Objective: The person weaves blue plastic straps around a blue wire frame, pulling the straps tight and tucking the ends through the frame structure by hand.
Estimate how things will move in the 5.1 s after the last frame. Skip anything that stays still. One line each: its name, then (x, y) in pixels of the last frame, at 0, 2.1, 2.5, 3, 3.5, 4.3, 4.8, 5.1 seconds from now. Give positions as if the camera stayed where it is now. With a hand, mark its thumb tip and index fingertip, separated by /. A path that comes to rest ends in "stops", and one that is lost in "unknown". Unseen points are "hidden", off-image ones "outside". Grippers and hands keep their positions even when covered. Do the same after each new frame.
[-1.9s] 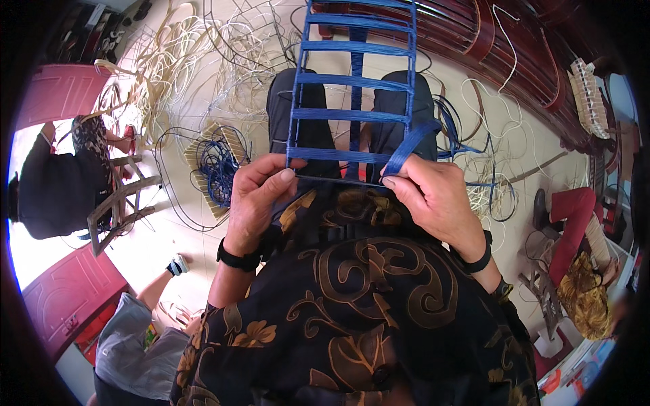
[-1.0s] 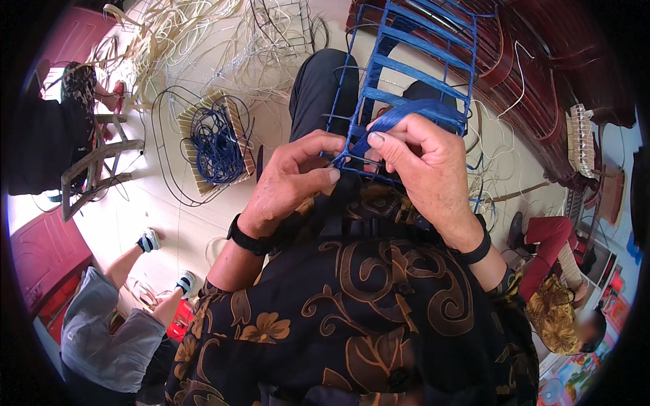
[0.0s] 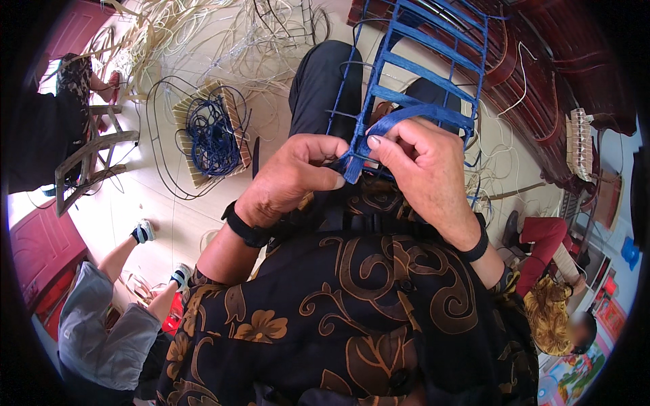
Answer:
blue wire basket frame: (421, 79) (413, 70) (412, 68) (414, 69) (410, 66) (414, 69) stops
long blue plastic strap: (418, 110) (395, 107) (399, 114) (405, 119) (400, 109) (390, 109) (398, 91) (391, 87)
left hand: (348, 182)/(360, 170) (358, 166)/(366, 149) (354, 169)/(368, 148) (366, 170)/(369, 164) (368, 163)/(370, 162) (366, 154)/(363, 163) (363, 145)/(363, 155) (364, 148)/(363, 154)
right hand: (377, 141)/(390, 145) (369, 168)/(365, 161) (370, 185)/(366, 174) (371, 163)/(367, 150) (372, 149)/(370, 137) (373, 134)/(388, 124) (371, 126)/(383, 122) (373, 112)/(381, 110)

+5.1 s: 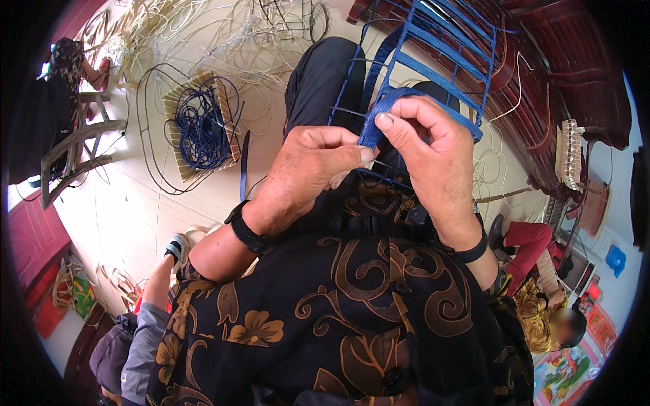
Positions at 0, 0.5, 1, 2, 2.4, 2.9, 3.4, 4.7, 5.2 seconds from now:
long blue plastic strap: (401, 93) (401, 90) (418, 94) (430, 165) (429, 159) (435, 161) (450, 190) (452, 180) (424, 187)
left hand: (369, 152)/(367, 159) (368, 157)/(363, 166) (355, 141)/(364, 150) (375, 159)/(374, 158) (365, 168)/(377, 157) (360, 177)/(378, 158) (356, 157)/(368, 152) (380, 193)/(380, 204) (365, 189)/(363, 201)
right hand: (383, 117)/(390, 116) (383, 111)/(388, 121) (404, 111)/(403, 116) (389, 208)/(382, 200) (385, 165)/(390, 156) (372, 166)/(384, 162) (384, 180)/(391, 175) (384, 181)/(397, 177) (412, 167)/(419, 168)

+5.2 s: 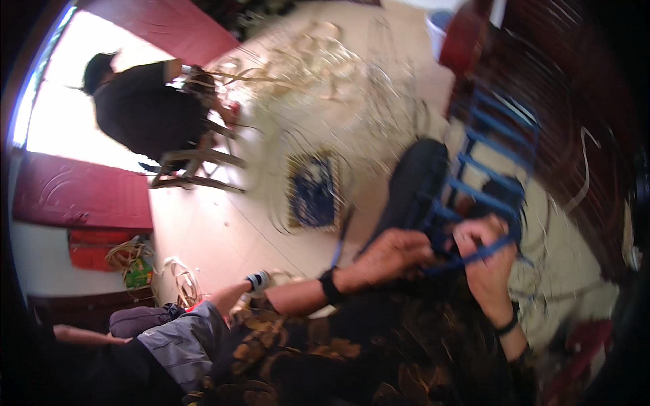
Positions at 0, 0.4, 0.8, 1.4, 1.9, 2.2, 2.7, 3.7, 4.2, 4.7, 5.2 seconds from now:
long blue plastic strap: (475, 256) (477, 238) (478, 242) (476, 243) (477, 244) (475, 243) (480, 247) (480, 252) (481, 255) (480, 267) (465, 283)
left hand: (431, 252)/(428, 262) (419, 251)/(417, 264) (426, 246)/(430, 256) (428, 246)/(434, 247) (431, 246)/(434, 252) (426, 249)/(427, 259) (423, 221)/(428, 216) (441, 215)/(445, 216) stops
right hand: (463, 234)/(467, 234) (465, 223)/(469, 211) (455, 228)/(460, 215) (439, 233)/(450, 224) (441, 228)/(447, 223) (444, 221)/(450, 218) (443, 211)/(449, 211) (445, 206)/(449, 207) (448, 209)/(450, 207) (454, 224)/(450, 207) (433, 247)/(431, 234)

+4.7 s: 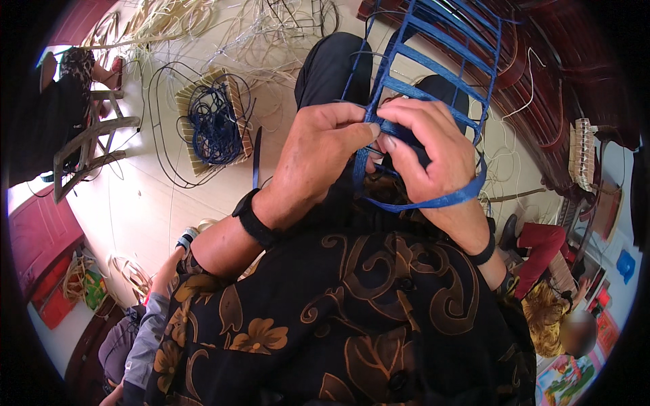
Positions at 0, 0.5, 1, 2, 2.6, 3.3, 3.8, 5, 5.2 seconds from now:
long blue plastic strap: (445, 200) (425, 220) (426, 125) (420, 98) (421, 99) (414, 90) (414, 84) (402, 84) (400, 84)
left hand: (377, 131)/(384, 133) (374, 127)/(381, 132) (373, 128)/(380, 135) (369, 126)/(377, 132) (375, 138)/(379, 134) (371, 130)/(373, 132) (372, 122)/(369, 135) (365, 117)/(362, 134) (366, 118)/(363, 135)
right hand: (398, 142)/(391, 121) (372, 175)/(368, 160) (385, 142)/(385, 129) (383, 125)/(384, 119) (381, 124)/(388, 126) (382, 119)/(390, 124) (385, 114)/(389, 115) (459, 122)/(456, 111) (459, 121)/(456, 110)

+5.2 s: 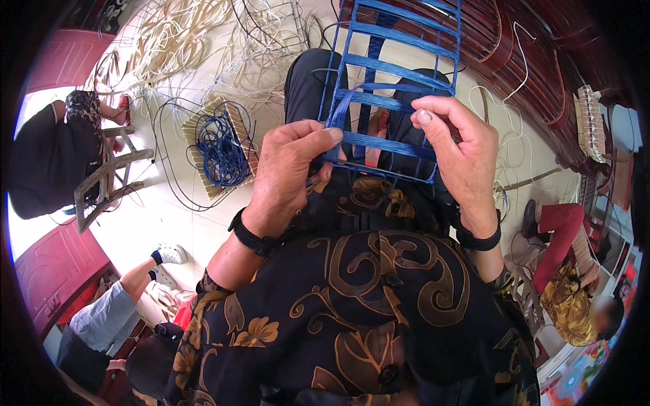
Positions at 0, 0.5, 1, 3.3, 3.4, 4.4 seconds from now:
blue wire basket frame: (394, 73) (391, 71) (389, 69) (377, 72) stops
long blue plastic strap: (355, 91) (356, 90) (344, 108) (343, 180) (342, 180) (335, 173)
left hand: (332, 130)/(331, 146) (335, 130)/(334, 145) (339, 133)/(341, 143) (331, 164)/(342, 152) stops
right hand: (422, 114)/(418, 104) (421, 115)/(417, 106) (373, 120)/(355, 95) (361, 200)/(366, 205) (361, 201)/(366, 206) (361, 193)/(353, 183)

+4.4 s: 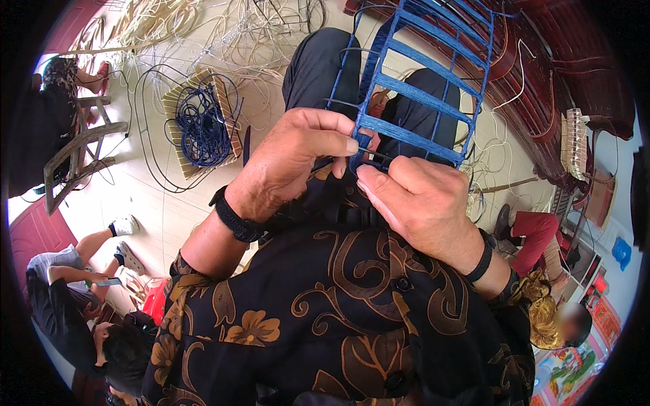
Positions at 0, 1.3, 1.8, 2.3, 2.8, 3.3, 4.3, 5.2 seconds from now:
long blue plastic strap: (355, 164) (382, 142) (399, 155) (384, 165) (364, 162) (361, 164) (369, 176) (367, 182)
left hand: (351, 149)/(365, 144) (363, 156)/(371, 142) (358, 150)/(361, 133) (352, 152)/(364, 141) (350, 151)/(348, 125) (340, 162)/(351, 172) (359, 157)/(368, 177) (357, 159)/(363, 146)
right hand: (382, 189)/(376, 177) (381, 153)/(383, 134) (377, 153)/(379, 143) (377, 173)/(381, 160) (386, 174)/(392, 164) (384, 184)/(387, 181) (376, 148)/(378, 136) (372, 152)/(373, 143)

